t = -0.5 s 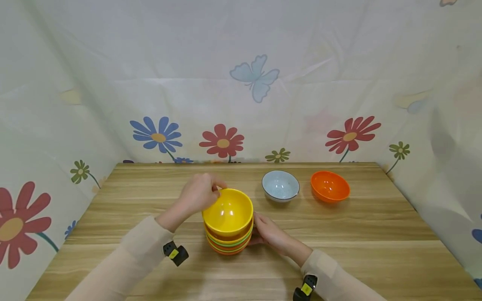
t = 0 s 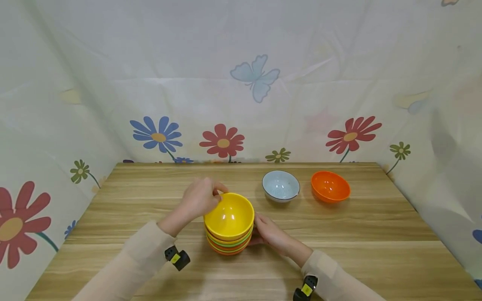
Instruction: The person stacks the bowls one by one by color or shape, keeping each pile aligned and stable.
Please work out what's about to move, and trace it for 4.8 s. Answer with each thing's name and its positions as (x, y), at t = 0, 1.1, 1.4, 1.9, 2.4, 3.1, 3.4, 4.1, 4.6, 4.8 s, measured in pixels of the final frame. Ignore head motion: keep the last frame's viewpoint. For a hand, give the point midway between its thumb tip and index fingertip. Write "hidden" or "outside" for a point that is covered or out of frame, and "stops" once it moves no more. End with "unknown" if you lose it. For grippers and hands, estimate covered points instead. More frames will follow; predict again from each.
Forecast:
left hand: (229, 194) (229, 196) (229, 196) (229, 196) (228, 195) (216, 194) (212, 196) (213, 206) (214, 212) (214, 212)

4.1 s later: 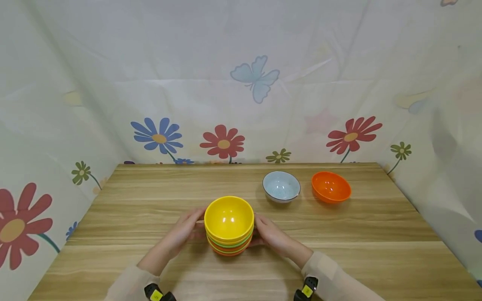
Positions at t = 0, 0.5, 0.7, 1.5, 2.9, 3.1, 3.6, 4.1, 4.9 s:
right hand: (248, 213) (248, 212) (248, 212) (248, 212) (254, 209) (255, 207) (263, 196) (275, 183) (290, 173)

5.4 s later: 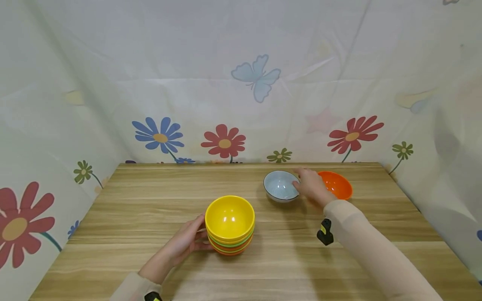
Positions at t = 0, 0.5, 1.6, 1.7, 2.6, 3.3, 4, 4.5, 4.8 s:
right hand: (295, 175) (297, 180) (299, 182) (299, 182) (298, 180) (296, 179) (291, 175) (288, 170) (285, 169)

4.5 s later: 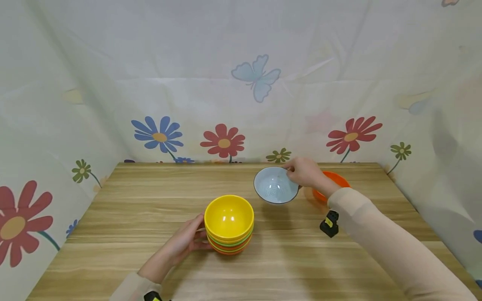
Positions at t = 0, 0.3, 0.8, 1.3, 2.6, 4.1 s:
light blue bowl with dark rim: (276, 186) (273, 184) (261, 184) (255, 184) (232, 208) (230, 212)
right hand: (287, 170) (285, 169) (272, 167) (267, 167) (244, 187) (244, 194)

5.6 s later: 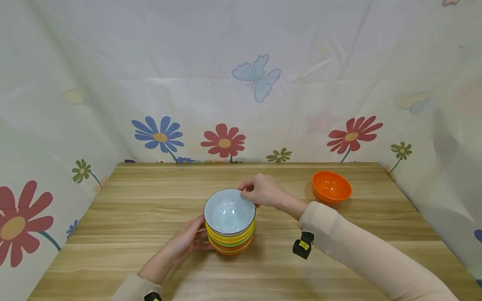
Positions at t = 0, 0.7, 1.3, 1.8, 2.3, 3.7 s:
right hand: (243, 193) (249, 186) (269, 181) (286, 180) (303, 176) (344, 178)

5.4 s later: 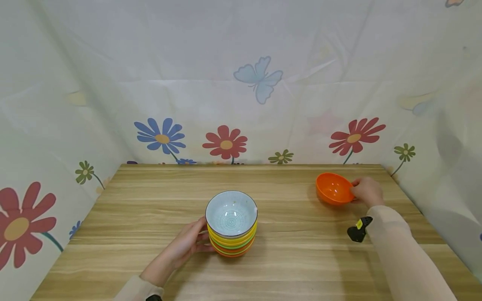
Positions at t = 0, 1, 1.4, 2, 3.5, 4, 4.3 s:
orange plastic bowl: (335, 189) (330, 187) (325, 187) (313, 187) (280, 176) (273, 174) (269, 175)
right hand: (353, 188) (347, 184) (342, 181) (327, 178) (292, 162) (283, 159) (279, 159)

